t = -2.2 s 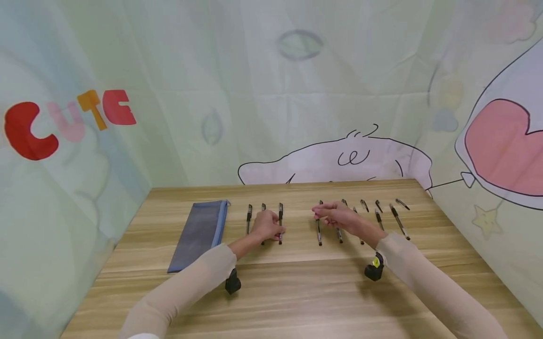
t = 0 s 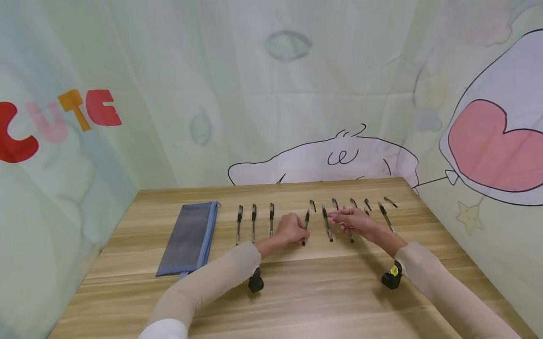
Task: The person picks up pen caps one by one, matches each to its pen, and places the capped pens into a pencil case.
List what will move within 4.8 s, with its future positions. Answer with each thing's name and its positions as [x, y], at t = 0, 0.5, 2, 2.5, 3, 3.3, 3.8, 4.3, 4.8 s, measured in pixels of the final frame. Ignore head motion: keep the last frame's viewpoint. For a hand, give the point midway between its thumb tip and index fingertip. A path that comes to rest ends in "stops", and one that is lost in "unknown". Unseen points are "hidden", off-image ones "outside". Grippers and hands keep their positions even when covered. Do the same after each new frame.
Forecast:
black gel pen: [306, 227] [294, 221] [280, 224] [280, 224] [284, 224] [286, 226] stops
black pen cap: [313, 205] [313, 205] [311, 202] [303, 202] [298, 198] [295, 197] [293, 198] [292, 200] [289, 200]
left hand: [297, 234] [284, 227] [271, 231] [272, 231] [276, 229] stops
right hand: [320, 214] [321, 213] [301, 203] [293, 204] [285, 198] [283, 197] [282, 198] [281, 200] [279, 200]

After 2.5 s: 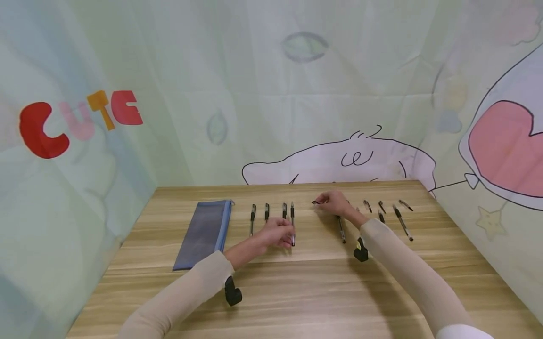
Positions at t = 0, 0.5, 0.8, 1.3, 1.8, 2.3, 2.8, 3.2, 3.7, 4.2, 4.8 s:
black pen cap: [316, 202] [311, 199] [308, 197] [306, 198] [305, 200] [302, 200] [301, 200] [301, 198] [300, 200] [299, 205] [299, 207]
left hand: [285, 230] [288, 228] [292, 229] [294, 232] [294, 232] [292, 229] stops
right hand: [306, 205] [298, 198] [296, 197] [295, 198] [294, 200] [291, 200] [289, 201] [289, 198] [291, 202] [304, 206] [314, 211]

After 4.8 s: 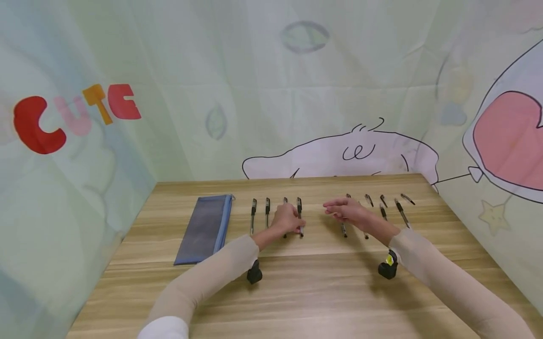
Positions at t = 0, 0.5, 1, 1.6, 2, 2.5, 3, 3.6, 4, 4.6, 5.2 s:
black gel pen: [343, 225] [343, 225] [343, 225] [343, 225] [342, 219] [338, 218] [328, 216] [300, 216] [297, 218] [300, 220] [310, 224]
black pen cap: [349, 196] [349, 196] [349, 196] [349, 196] [349, 196] [349, 196] [349, 196] [349, 196] [348, 196] [342, 194] [322, 193]
left hand: [293, 221] [292, 216] [306, 211] [325, 216] [331, 215] [326, 219] [317, 214] [292, 217] [289, 220] [293, 222] [301, 225]
right hand: [315, 206] [321, 207] [333, 205] [345, 205] [348, 206] [349, 207] [351, 205] [346, 199] [337, 194] [330, 193] [310, 192]

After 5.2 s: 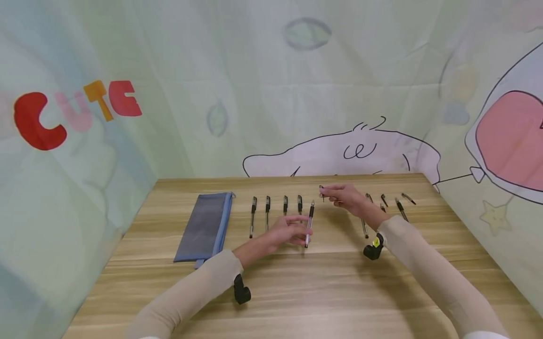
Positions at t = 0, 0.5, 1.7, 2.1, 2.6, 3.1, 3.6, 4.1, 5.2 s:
black gel pen: [310, 224] [315, 225] [312, 221] [309, 218] [313, 217] [316, 218] [317, 214] stops
black pen cap: [322, 192] [318, 194] [314, 197] [312, 196] [315, 195] [317, 197] stops
left hand: [301, 224] [305, 225] [305, 224] [302, 221] [306, 220] [307, 221] [308, 216] [311, 216] [316, 210]
right hand: [311, 191] [306, 193] [302, 198] [300, 198] [303, 196] [306, 198] [323, 200] [335, 204] [345, 205]

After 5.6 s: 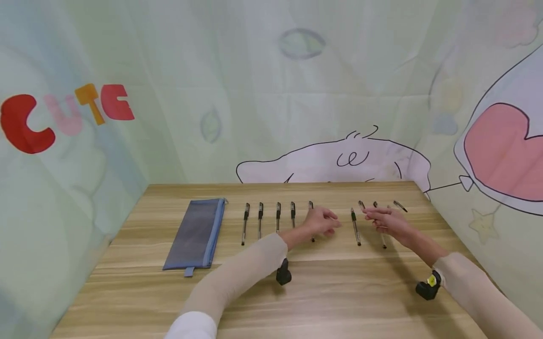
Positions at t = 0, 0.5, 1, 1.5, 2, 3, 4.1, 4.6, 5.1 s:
black gel pen: [356, 227] [356, 227] [359, 225] [347, 228] [329, 234] [300, 227] [303, 227] [306, 230] [310, 228]
black pen cap: [361, 204] [361, 204] [361, 204] [361, 204] [361, 204] [361, 204] [363, 206] [354, 195] [333, 191]
left hand: [328, 221] [341, 224] [344, 231] [335, 232] [320, 233] [290, 227] [294, 227] [296, 228] [299, 227]
right hand: [350, 211] [359, 214] [359, 215] [361, 216] [362, 210] [352, 193] [348, 203] [339, 194] [317, 190]

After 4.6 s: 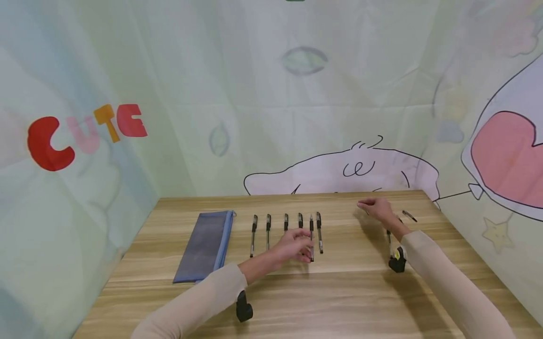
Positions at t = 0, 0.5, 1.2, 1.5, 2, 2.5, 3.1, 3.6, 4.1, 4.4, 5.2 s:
black gel pen: [311, 238] [314, 236] [317, 235] [319, 234] [318, 231] [319, 232] [318, 230] [321, 228] [326, 230] [329, 230] [338, 229]
black pen cap: [361, 204] [339, 200] [326, 199] [323, 203] [320, 206] [320, 208] [319, 208] [322, 206] [329, 210] [332, 211] [334, 214]
left hand: [304, 238] [307, 237] [309, 233] [310, 233] [310, 229] [310, 229] [310, 229] [312, 228] [318, 231] [320, 232] [330, 231]
right hand: [347, 203] [324, 199] [314, 195] [312, 197] [309, 202] [308, 205] [307, 207] [311, 204] [321, 208] [333, 211] [348, 217]

